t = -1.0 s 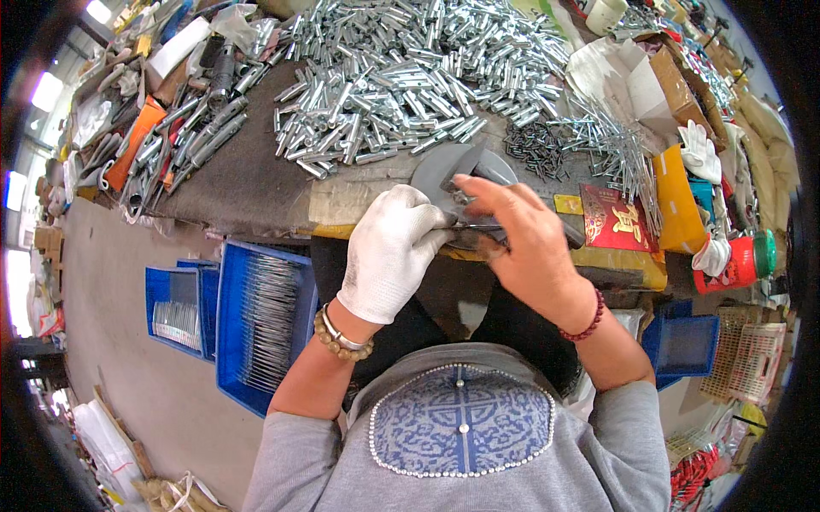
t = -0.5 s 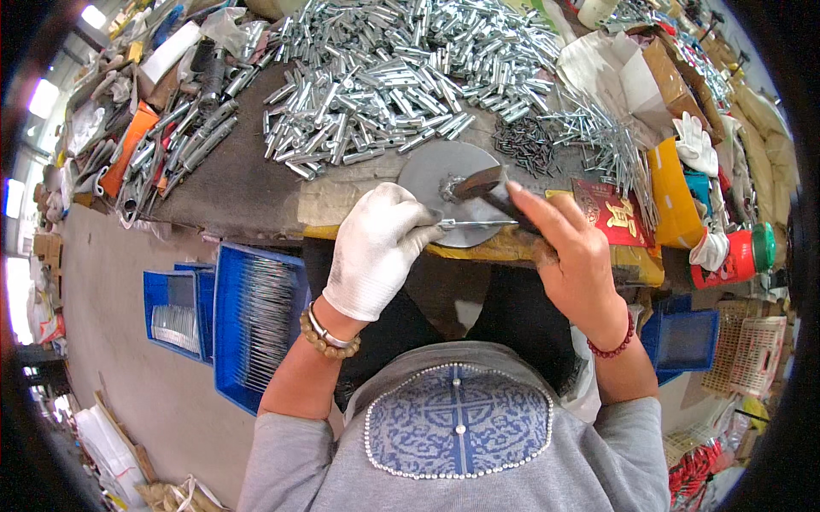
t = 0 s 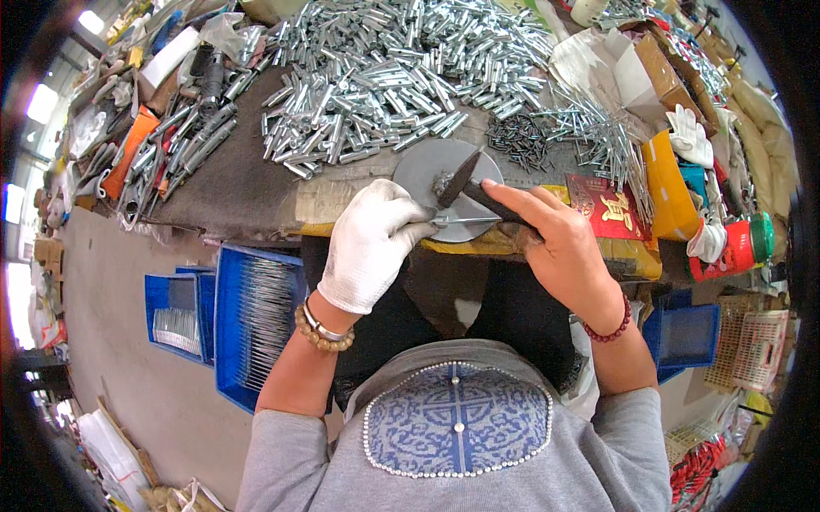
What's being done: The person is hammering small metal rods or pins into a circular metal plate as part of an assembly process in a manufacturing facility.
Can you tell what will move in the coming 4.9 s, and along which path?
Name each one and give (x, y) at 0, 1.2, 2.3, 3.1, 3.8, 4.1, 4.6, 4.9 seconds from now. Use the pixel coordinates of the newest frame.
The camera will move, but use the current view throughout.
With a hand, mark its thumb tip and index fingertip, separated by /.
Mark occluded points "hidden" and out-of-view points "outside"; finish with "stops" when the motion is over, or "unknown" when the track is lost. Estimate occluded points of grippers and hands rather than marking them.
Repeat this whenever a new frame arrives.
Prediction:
dark-handled hammer: (487, 200) (483, 178) stops
metal sleeve with thin rod attached: (451, 220) (389, 254) hidden hidden hidden hidden hidden hidden
short silver metal sleeve: hidden hidden hidden (292, 175) (404, 214) (420, 211) (419, 217) (426, 213)
thin silver metal rod: hidden hidden hidden hidden hidden (568, 182) (450, 215) (452, 213)
left hand: (423, 232)/(421, 218) (384, 258)/(356, 224) (225, 274)/(217, 275) (297, 178)/(283, 173) (410, 223)/(406, 206) (422, 229)/(423, 206) (415, 227)/(412, 211) (419, 225)/(416, 208)
right hand: (521, 232)/(493, 183) (473, 285)/(457, 248) (513, 232)/(498, 205) (484, 259)/(476, 235) (588, 158)/(584, 156) (558, 188)/(552, 163) (480, 225)/(468, 215) (479, 223)/(465, 209)

